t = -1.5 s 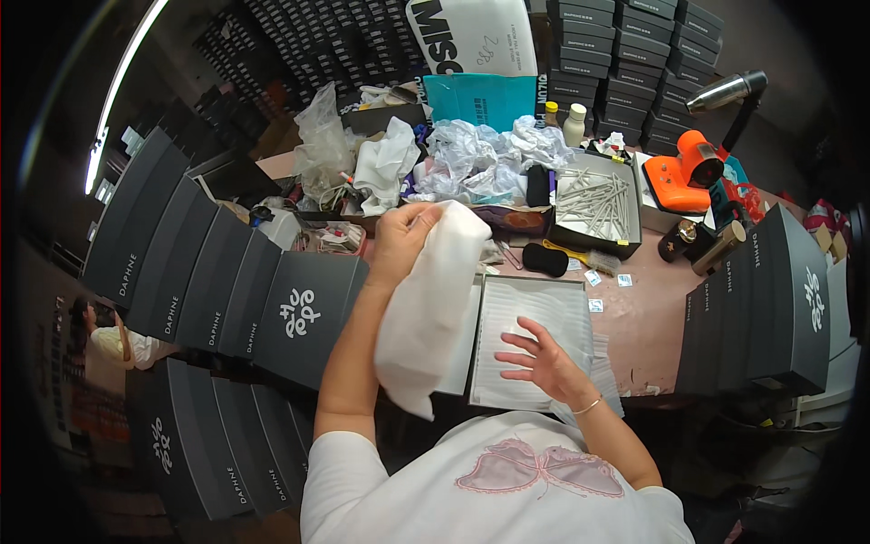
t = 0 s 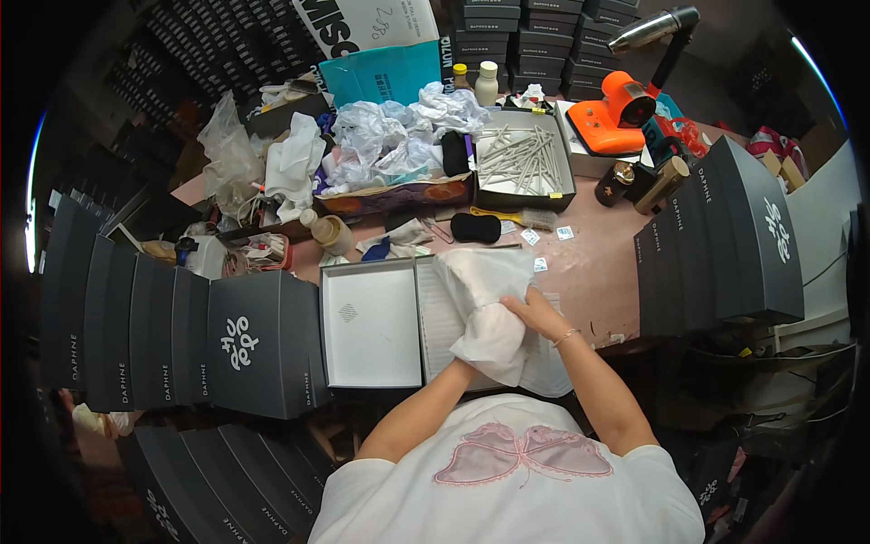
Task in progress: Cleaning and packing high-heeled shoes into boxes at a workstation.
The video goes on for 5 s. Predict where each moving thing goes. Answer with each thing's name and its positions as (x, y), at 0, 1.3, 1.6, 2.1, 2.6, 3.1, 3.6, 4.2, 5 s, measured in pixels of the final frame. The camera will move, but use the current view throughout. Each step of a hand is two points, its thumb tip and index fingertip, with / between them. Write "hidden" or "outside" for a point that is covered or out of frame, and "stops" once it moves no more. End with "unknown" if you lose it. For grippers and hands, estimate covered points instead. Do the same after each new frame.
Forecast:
shoe in white dust bag: (487, 310) (502, 304) (502, 298) (545, 296) (521, 308) (529, 307) (513, 331) (456, 330) (508, 310)
left hand: (500, 319)/(510, 310) (485, 258)/(465, 220) (464, 264)/(463, 240) (502, 261)/(513, 257) (549, 333)/(558, 319) (584, 361)/(601, 341) (476, 311)/(485, 299) (419, 300)/(394, 274) (514, 298)/(528, 291)
right hand: (505, 300)/(516, 291) (555, 283)/(540, 273) (572, 289)/(563, 269) (533, 298)/(516, 289) (485, 309)/(487, 305) (501, 311)/(499, 303) (569, 295)/(585, 255) (473, 385)/(459, 378) (541, 315)/(515, 279)

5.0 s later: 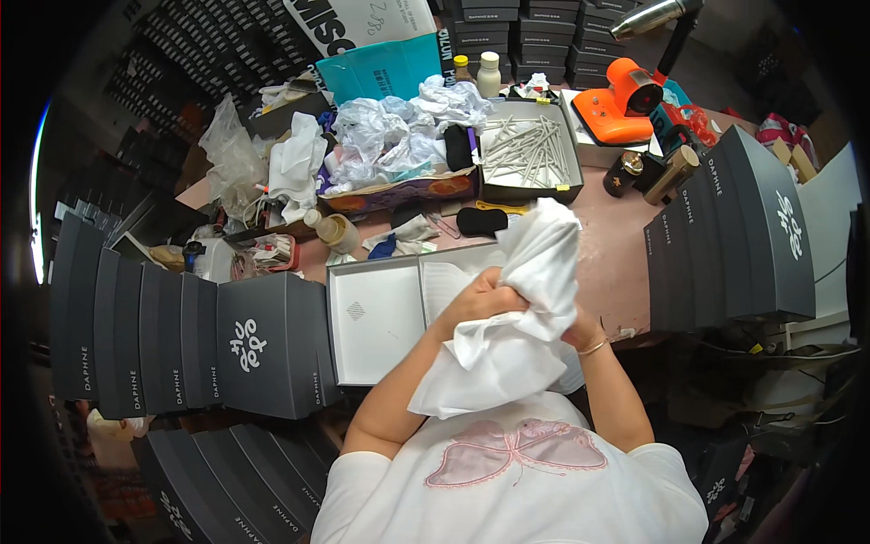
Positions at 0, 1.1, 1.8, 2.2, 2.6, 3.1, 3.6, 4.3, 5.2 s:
shoe in white dust bag: (517, 310) (491, 298) (493, 306) (492, 297) (489, 301) (491, 303) hidden hidden hidden
white ribbed foam sheet: (449, 286) (449, 286) (449, 286) (552, 332) (564, 311) (545, 314) (449, 324) (468, 315) hidden
gray shoebox base: (476, 310) (476, 310) (476, 310) (476, 310) (476, 310) (476, 310) (476, 310) (476, 310) (489, 325)
dark gray shoebox lid: (378, 320) (378, 320) (378, 320) (378, 320) (378, 320) (378, 320) (378, 320) (378, 320) (485, 306)
left hand: (522, 299)/(536, 292) (475, 310)/(481, 302) (484, 299)/(492, 299) (500, 330)/(517, 294) (489, 318)/(519, 293) (427, 328)/(425, 308) (477, 366)/(454, 349) (431, 370)/(427, 358) (429, 364)/(419, 348)
right hand: (551, 314)/(526, 276) (491, 319)/(501, 279) (571, 301)/(577, 293) (549, 333)/(569, 321) (592, 284)/(599, 281) (587, 339)/(582, 303) (447, 319)/(435, 297) (450, 351)/(436, 330) (527, 300)/(533, 281)

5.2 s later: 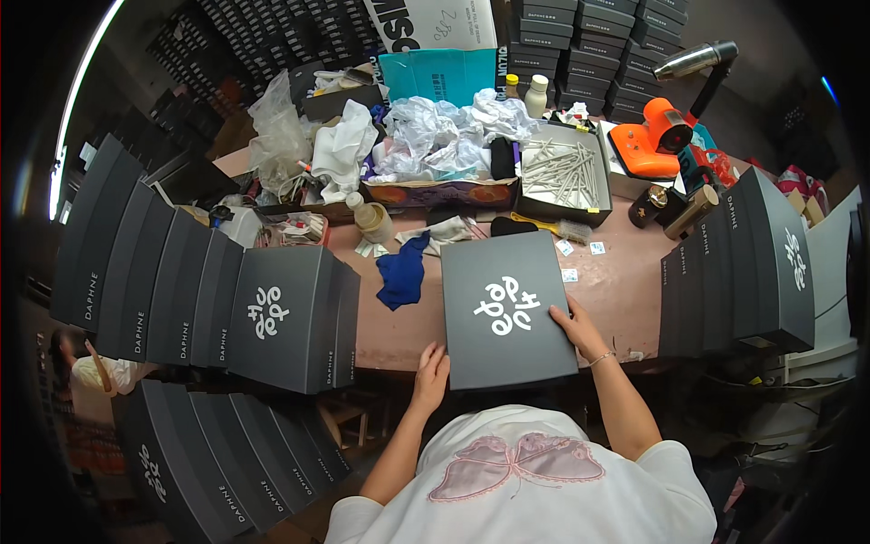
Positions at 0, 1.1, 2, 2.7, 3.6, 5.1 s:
gray shoebox base: (511, 326) (633, 262) hidden hidden hidden hidden
dark gray shoebox lid: (507, 310) (581, 247) hidden hidden hidden hidden
gray shoebox base: hidden hidden hidden (357, 366) (523, 273) (523, 273)
dark gray shoebox lid: (269, 313) (269, 313) (269, 313) (381, 333) (478, 280) (383, 345)
left hand: (446, 358)/(437, 343) (476, 274)/(519, 257) (533, 383)/(537, 354) (343, 378)/(339, 370) (379, 318)/(390, 297) (458, 322)/(458, 296)
right hand: (550, 307)/(555, 292) (630, 426)/(693, 333) (538, 344)/(534, 313) (441, 342)/(450, 327) (513, 321)/(509, 320) (654, 307)/(655, 271)

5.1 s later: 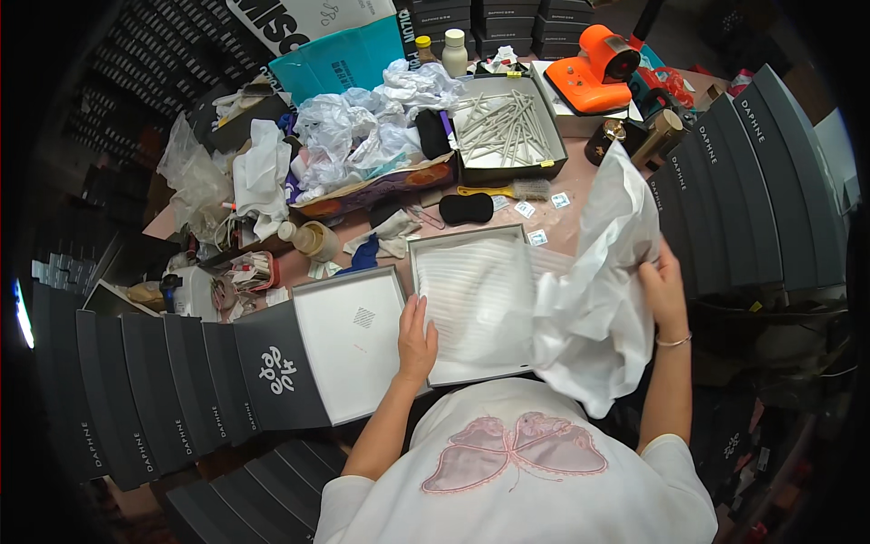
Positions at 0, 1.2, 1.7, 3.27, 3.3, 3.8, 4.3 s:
white ribbed foam sheet: (476, 305) (322, 311) (336, 298) (441, 316) (446, 316) (454, 326) (472, 301)
left hand: (432, 325)/(425, 298) (448, 319)/(439, 295) (434, 328)/(414, 300) (490, 340)/(487, 307) (500, 339)/(496, 308) (466, 348)/(452, 327) (437, 341)/(414, 326)
right hand: (640, 266)/(634, 226) (462, 278)/(471, 282) (460, 271)/(458, 280) (619, 260)/(622, 248) (621, 261)/(624, 250) (643, 233)/(638, 212) (481, 343)/(462, 308)

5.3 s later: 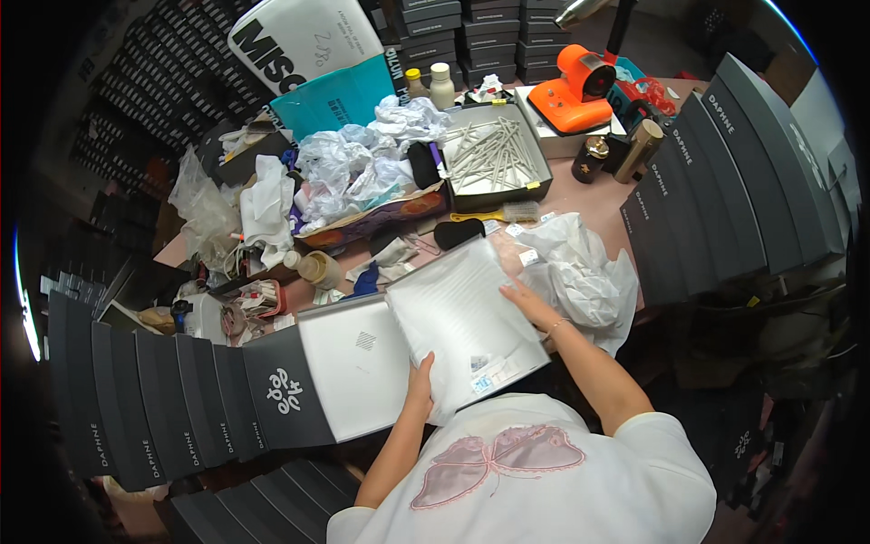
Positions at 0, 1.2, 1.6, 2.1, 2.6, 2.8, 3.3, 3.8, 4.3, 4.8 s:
gray shoebox base: (469, 326) (455, 343) stops
white ribbed foam sheet: (462, 326) (492, 317) stops
white dust bag: (557, 265) (506, 261) (459, 300) (434, 299) (444, 291) (437, 305) (445, 347) (435, 338) (403, 331) (278, 272)
beige high-heeled shoe: hidden hidden hidden hidden hidden hidden hidden (547, 285) (572, 255) (599, 253)
left hand: (432, 357)/(425, 348) (492, 317)/(481, 291) (428, 335)/(440, 324) (413, 342)/(433, 324) (370, 346)/(398, 327) (369, 356)/(396, 337) (390, 383)/(407, 360) (371, 351)/(379, 344) (396, 325)/(401, 307) (200, 302)/(204, 269)
right hand: (500, 294)/(504, 277) (522, 294)/(523, 275) (467, 311)/(461, 303) (447, 327)/(446, 312) (530, 256)/(538, 248) (494, 300)/(490, 284) (458, 322)/(445, 294) (593, 265)/(590, 239) (605, 252)/(619, 231) (645, 256)/(656, 237)

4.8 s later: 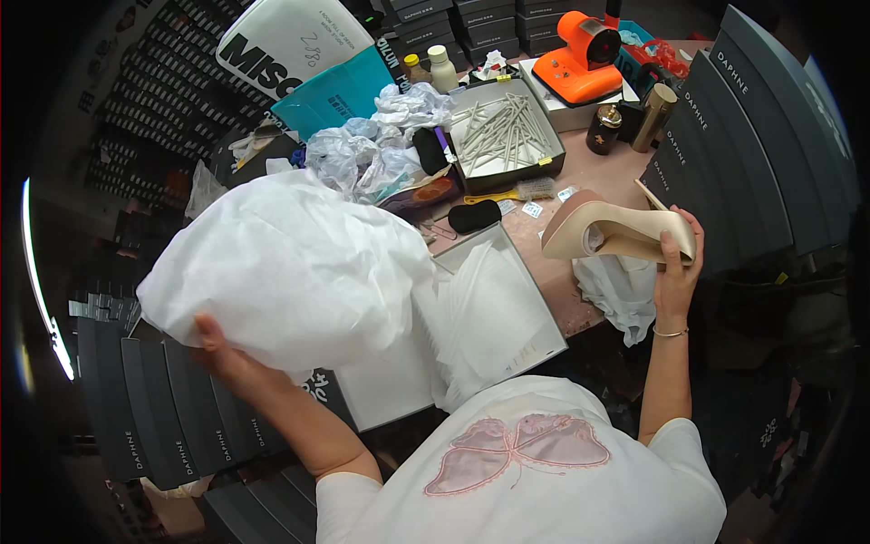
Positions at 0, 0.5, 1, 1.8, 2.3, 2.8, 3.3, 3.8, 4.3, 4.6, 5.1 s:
white ribbed foam sheet: (483, 320) (483, 320) (510, 303) (433, 342) hidden hidden hidden hidden hidden hidden hidden
beige high-heeled shoe: (618, 231) (481, 315) (438, 366) (419, 355) (437, 360) (452, 355) (457, 352) (455, 357) (452, 351) (462, 354) (454, 357)
crumpled white stuffing paper: (594, 238) (495, 306) (417, 354) (408, 337) (422, 341) (435, 342) (460, 340) (475, 292) stops
left hand: (210, 309)/(214, 277) (478, 326)/(483, 310) (431, 369)/(454, 349) (381, 360)/(431, 337) (404, 358)/(447, 341) (408, 353)/(445, 330) (416, 346)/(455, 331) (418, 351)/(451, 335) (411, 347)/(454, 333) (424, 345)/(458, 328) (407, 355)/(455, 334)
right hand: (668, 234)/(679, 213) (549, 307)/(540, 290) (443, 288)/(440, 281) (519, 300)/(513, 293) (477, 314)/(468, 286) (456, 341)/(441, 333) (477, 342)/(483, 336) (444, 345)/(445, 338) (519, 303)/(523, 301) (460, 345)/(462, 340) (508, 326)/(510, 315)

